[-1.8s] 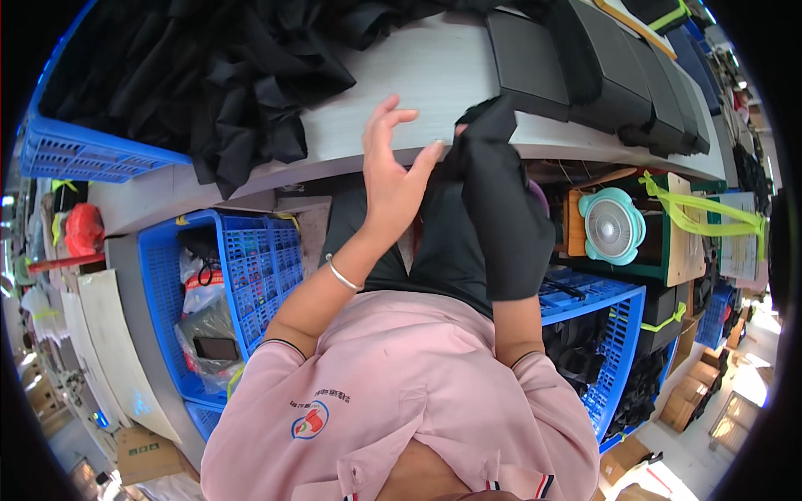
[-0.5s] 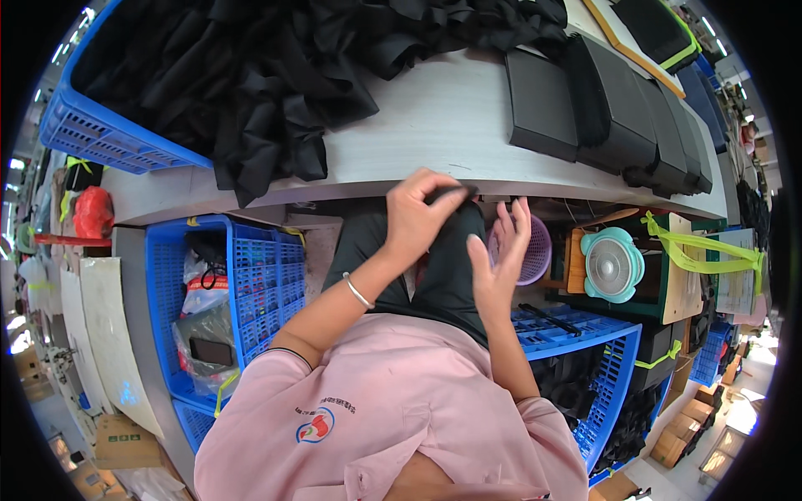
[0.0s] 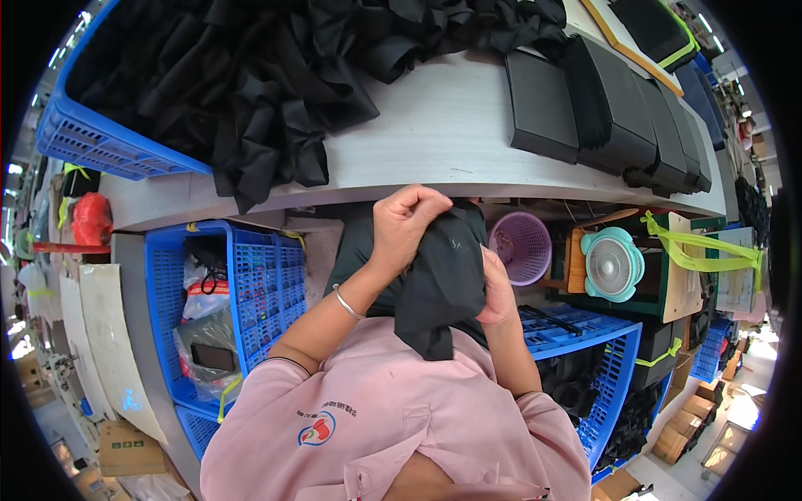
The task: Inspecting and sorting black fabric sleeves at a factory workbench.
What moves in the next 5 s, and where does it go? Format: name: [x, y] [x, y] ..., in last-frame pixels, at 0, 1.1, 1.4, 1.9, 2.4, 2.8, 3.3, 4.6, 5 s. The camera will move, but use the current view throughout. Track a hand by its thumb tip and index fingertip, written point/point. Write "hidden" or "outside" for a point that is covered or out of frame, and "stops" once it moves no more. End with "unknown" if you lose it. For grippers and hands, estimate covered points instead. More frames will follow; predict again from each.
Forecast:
black fabric sleeve with strap: [442, 276] [381, 258] [396, 271] [440, 274] [422, 257] [414, 252] [425, 186] [459, 122] [459, 115]
left hand: [438, 196]/[444, 201] [427, 194]/[428, 163] [461, 222]/[453, 185] [440, 258]/[445, 223] unknown
right hand: [482, 242]/[458, 235] [471, 258]/[472, 247] [442, 266]/[441, 254] [510, 202]/[496, 201] [484, 231]/[491, 213] [479, 238]/[478, 224] [513, 186]/[525, 194] [490, 155]/[483, 147] [508, 151]/[514, 150]

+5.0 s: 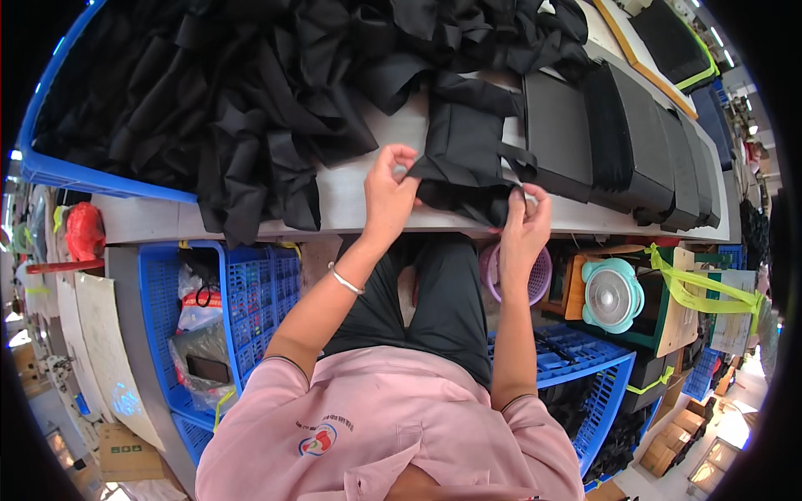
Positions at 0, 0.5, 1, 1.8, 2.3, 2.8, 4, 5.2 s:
black fabric sleeve with strap: [467, 148] [462, 153] [464, 151] [464, 155] [464, 155] [464, 155] [484, 179] [471, 221]
flat black stiffener panel: [556, 134] [556, 134] [558, 130] [578, 149] [484, 325] [467, 305] hidden hidden
left hand: [419, 178]/[416, 155] [409, 182]/[414, 143] [456, 158]/[447, 143] [499, 263]/[512, 237] [471, 300]/[507, 309] [484, 314]/[493, 297] [448, 300]/[477, 280] [440, 296]/[457, 264]
right hand: [518, 194]/[524, 190] [495, 205]/[511, 180] [536, 145]/[549, 142] [565, 208]/[571, 210] [486, 364]/[484, 369] [473, 345]/[497, 313] [479, 232]/[481, 214] [496, 228]/[483, 211]

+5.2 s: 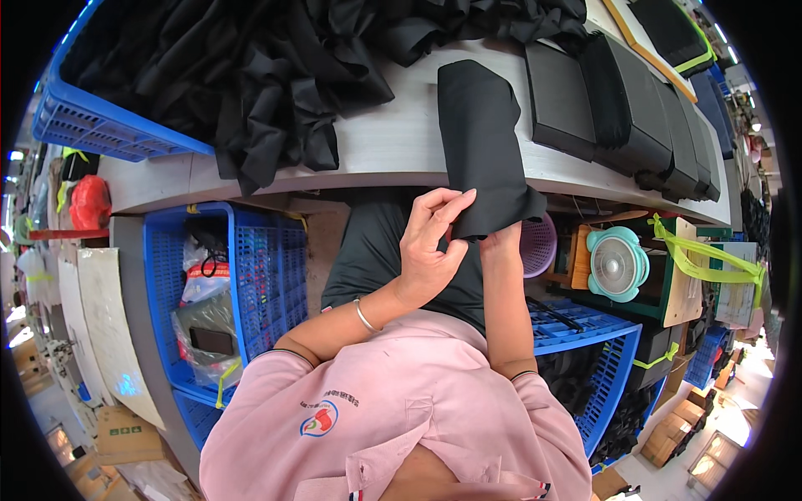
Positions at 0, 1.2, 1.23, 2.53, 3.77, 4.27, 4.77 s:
black fabric sleeve with strap: [484, 150] [478, 127] [482, 127] [471, 219] [452, 247] [478, 266] [537, 300]
left hand: [455, 235]/[472, 194] [451, 212]/[456, 220] [454, 217]/[460, 223] [435, 216]/[445, 207] [439, 232]/[436, 219] [443, 234]/[447, 226] [483, 261]/[494, 254]
right hand: [505, 175]/[491, 162] [445, 192]/[447, 171] [445, 192]/[448, 171] [503, 226]/[501, 226] [513, 244]/[488, 238] [498, 267]/[506, 245] [515, 312]/[541, 292]

